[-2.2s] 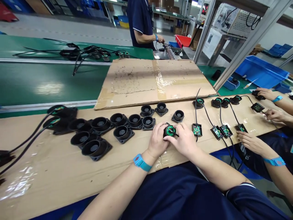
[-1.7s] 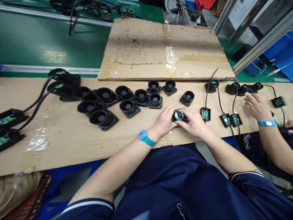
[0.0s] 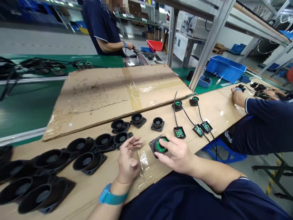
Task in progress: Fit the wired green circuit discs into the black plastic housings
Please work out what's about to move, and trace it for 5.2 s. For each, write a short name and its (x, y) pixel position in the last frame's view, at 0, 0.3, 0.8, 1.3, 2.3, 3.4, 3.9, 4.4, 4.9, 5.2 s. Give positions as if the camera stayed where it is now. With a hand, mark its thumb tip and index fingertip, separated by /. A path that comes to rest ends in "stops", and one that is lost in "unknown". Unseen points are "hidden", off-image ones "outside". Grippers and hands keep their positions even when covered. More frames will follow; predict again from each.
black plastic housing: (158, 147) (160, 150) (170, 139) (175, 106) (166, 112) hidden hidden hidden hidden hidden
wired green circuit disc: (162, 145) (161, 148) (170, 138) (176, 105) (167, 109) hidden hidden hidden hidden hidden
black plastic housing: (158, 124) (158, 124) (158, 124) (158, 124) (157, 126) (158, 131) (157, 131) (154, 131) (153, 132) (151, 133)
wired green circuit disc: hidden hidden hidden hidden (111, 85) (111, 85) (112, 85) (159, 105) (156, 129) (154, 131)
left hand: (136, 164)/(133, 138) (153, 170)/(144, 141) (167, 142)/(170, 132) (172, 116)/(175, 111) (160, 138)/(157, 128) (160, 138)/(154, 124) (157, 136)/(152, 123) (158, 134)/(151, 125) (153, 135)/(150, 124) (154, 134)/(151, 125)
right hand: (155, 155)/(155, 145) (164, 149)/(162, 140) (189, 132)/(178, 127) (191, 144)/(186, 134) (166, 114)/(169, 105) (176, 77)/(180, 78) (112, 88)/(106, 83) (154, 108)/(157, 101) (152, 133)/(152, 125) (150, 136)/(153, 128)

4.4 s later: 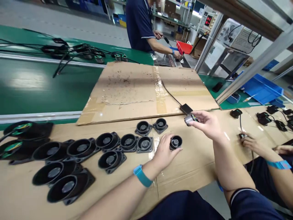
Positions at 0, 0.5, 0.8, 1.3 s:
black plastic housing: (176, 142) (172, 142) (170, 142) (165, 143)
wired green circuit disc: (190, 119) (180, 142) (177, 143) (172, 144)
left hand: (181, 149)/(176, 136) (176, 148)/(177, 137) (176, 148)/(178, 138) (176, 149)/(170, 136)
right hand: (187, 123)/(189, 114) (176, 148)/(178, 138) (173, 148)/(177, 140) (173, 152)/(173, 140)

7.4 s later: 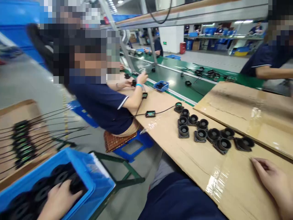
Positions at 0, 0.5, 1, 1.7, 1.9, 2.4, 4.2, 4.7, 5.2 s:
black plastic housing: hidden hidden hidden (249, 167) (250, 166) (250, 167) (246, 162) stops
black plastic housing: hidden hidden (228, 166) (271, 176) (271, 174) (272, 178) (264, 171) stops
wired green circuit disc: hidden (235, 106) (235, 106) (235, 106) (235, 106) (235, 106) (235, 106) (235, 106) outside

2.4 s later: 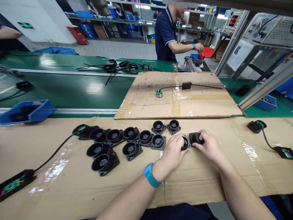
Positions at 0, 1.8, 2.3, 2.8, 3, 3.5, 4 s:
black plastic housing: (197, 139) (192, 137) (192, 137) (192, 137) (192, 137) (197, 161) (193, 157)
wired green circuit disc: (159, 93) (159, 93) (159, 93) (195, 101) (219, 134) (212, 152) (202, 160)
right hand: (193, 143)/(200, 141) (172, 124)/(169, 115) (163, 95)/(157, 86) (192, 105)/(194, 101) (214, 136)/(216, 133) (211, 155)/(210, 145) (197, 165)/(202, 153)

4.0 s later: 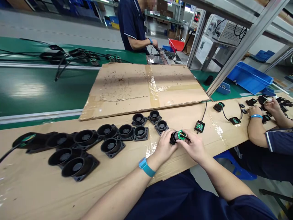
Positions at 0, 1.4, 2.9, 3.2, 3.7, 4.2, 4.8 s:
black plastic housing: (175, 137) (188, 124) (213, 107) (205, 112) (208, 109) stops
wired green circuit disc: (181, 135) (193, 124) (216, 105) (207, 109) (210, 107) stops
wired green circuit disc: hidden hidden hidden hidden (134, 82) (145, 87) (177, 128)
left hand: (177, 142)/(176, 132) (173, 142)/(168, 128) (162, 132)/(157, 121) (163, 132)/(162, 128) (167, 135)/(161, 122) stops
right hand: (178, 140)/(181, 131) (183, 129)/(186, 122) (214, 109)/(216, 106) (204, 113)/(207, 110) (154, 94)/(154, 87) (145, 91)/(145, 84) (177, 133)/(179, 123)

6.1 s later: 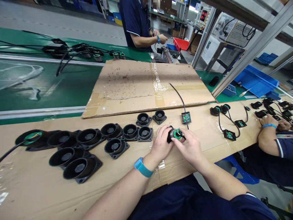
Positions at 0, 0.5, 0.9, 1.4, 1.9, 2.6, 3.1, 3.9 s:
black plastic housing: (172, 134) (171, 136) (171, 136) (172, 137) (173, 137) (180, 134) stops
left hand: (171, 137)/(173, 129) (172, 139)/(174, 130) (171, 139)/(173, 130) (174, 140)/(174, 131) (179, 148)/(175, 130) (172, 137)/(168, 125) (180, 149)/(173, 126) (181, 142)/(183, 132)
right hand: (174, 138)/(176, 128) (173, 138)/(174, 129) (173, 139)/(172, 131) (173, 143)/(173, 132) (172, 140)/(172, 134) (181, 134)/(184, 128) (178, 140)/(178, 132) (182, 140)/(181, 136)

